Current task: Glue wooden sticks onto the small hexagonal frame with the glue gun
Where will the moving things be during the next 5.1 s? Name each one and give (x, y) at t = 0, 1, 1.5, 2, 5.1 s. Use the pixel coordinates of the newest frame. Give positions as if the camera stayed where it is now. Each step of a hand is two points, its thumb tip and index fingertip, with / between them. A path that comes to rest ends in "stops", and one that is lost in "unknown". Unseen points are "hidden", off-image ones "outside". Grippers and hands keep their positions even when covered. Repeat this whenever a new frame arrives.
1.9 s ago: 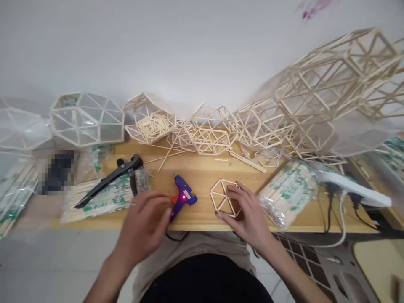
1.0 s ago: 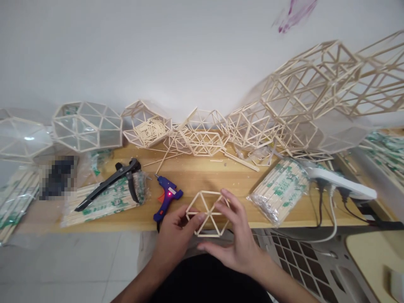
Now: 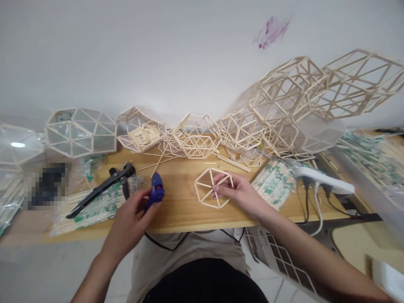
small hexagonal wooden stick frame: (214, 188) (204, 176) (199, 166) (183, 168) (195, 152)
blue hot glue gun: (156, 190) (147, 122) (149, 133) (140, 128) hidden
left hand: (160, 201)/(156, 194) (156, 133)/(155, 141) (159, 142)/(160, 150) (153, 136)/(156, 144) unknown
right hand: (211, 188)/(214, 183) (204, 178)/(201, 175) (198, 168)/(193, 161) (181, 172)/(180, 168) (193, 152)/(194, 152)

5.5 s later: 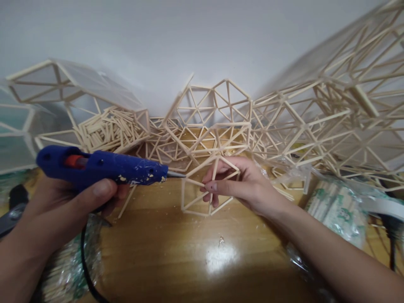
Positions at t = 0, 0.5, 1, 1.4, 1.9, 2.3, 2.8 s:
blue hot glue gun: (101, 169) (102, 169) (103, 169) (103, 172) (98, 173) (106, 184) (114, 194)
left hand: (122, 182)/(120, 190) (118, 179)/(119, 193) (117, 180)/(118, 196) (116, 182)/(120, 187) (116, 186)/(117, 187) (132, 190)/(123, 191) (134, 199)/(134, 192)

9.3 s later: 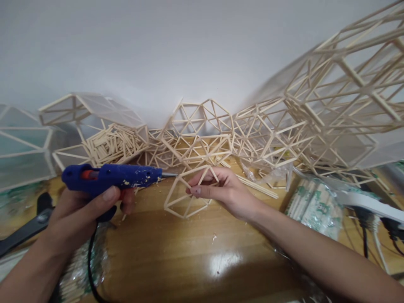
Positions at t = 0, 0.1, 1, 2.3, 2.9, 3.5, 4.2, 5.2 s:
small hexagonal wooden stick frame: (191, 192) (190, 192) (185, 196) (183, 200) (184, 195) (183, 198) (188, 198) (192, 192)
blue hot glue gun: (110, 178) (110, 179) (109, 184) (113, 185) (108, 184) (112, 187) (102, 174) (127, 187)
right hand: (189, 193)/(189, 187) (189, 193)/(189, 186) (185, 198)/(187, 190) (185, 203)/(187, 192) (186, 198)/(189, 189) (185, 202)/(188, 193) (184, 199)/(183, 187) (181, 197)/(191, 188)

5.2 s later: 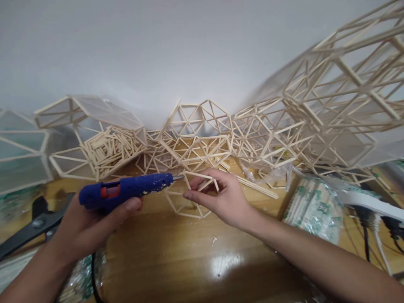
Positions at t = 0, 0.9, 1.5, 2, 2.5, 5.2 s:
blue hot glue gun: (125, 189) (109, 186) (110, 187) (108, 186) (107, 188) (124, 204)
left hand: (140, 198)/(134, 200) (124, 194)/(125, 203) (124, 195)/(126, 207) (124, 194)/(123, 204) (124, 195)/(124, 205) (141, 204)/(137, 206)
right hand: (180, 199)/(190, 190) (182, 198)/(188, 188) (183, 198)/(189, 190) (183, 196)/(189, 187) (185, 193)/(189, 185) (187, 186)/(192, 187)

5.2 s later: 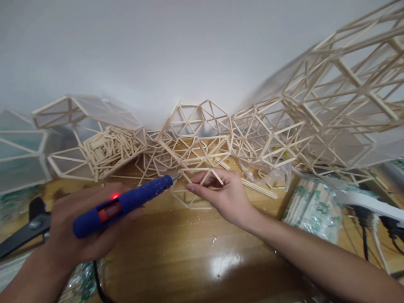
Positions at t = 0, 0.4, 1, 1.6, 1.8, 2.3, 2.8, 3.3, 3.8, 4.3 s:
small hexagonal wooden stick frame: (195, 188) (194, 188) (188, 201) (191, 198) (190, 198) (188, 198) stops
blue hot glue gun: (123, 205) (118, 201) (109, 194) (135, 205) (130, 206) (107, 190) (109, 193) (107, 193) stops
right hand: (186, 186)/(192, 188) (186, 188)/(190, 189) (180, 206)/(191, 190) (180, 199)/(188, 188) (180, 198)/(189, 189) (183, 196)/(187, 191) (182, 200)/(186, 194) stops

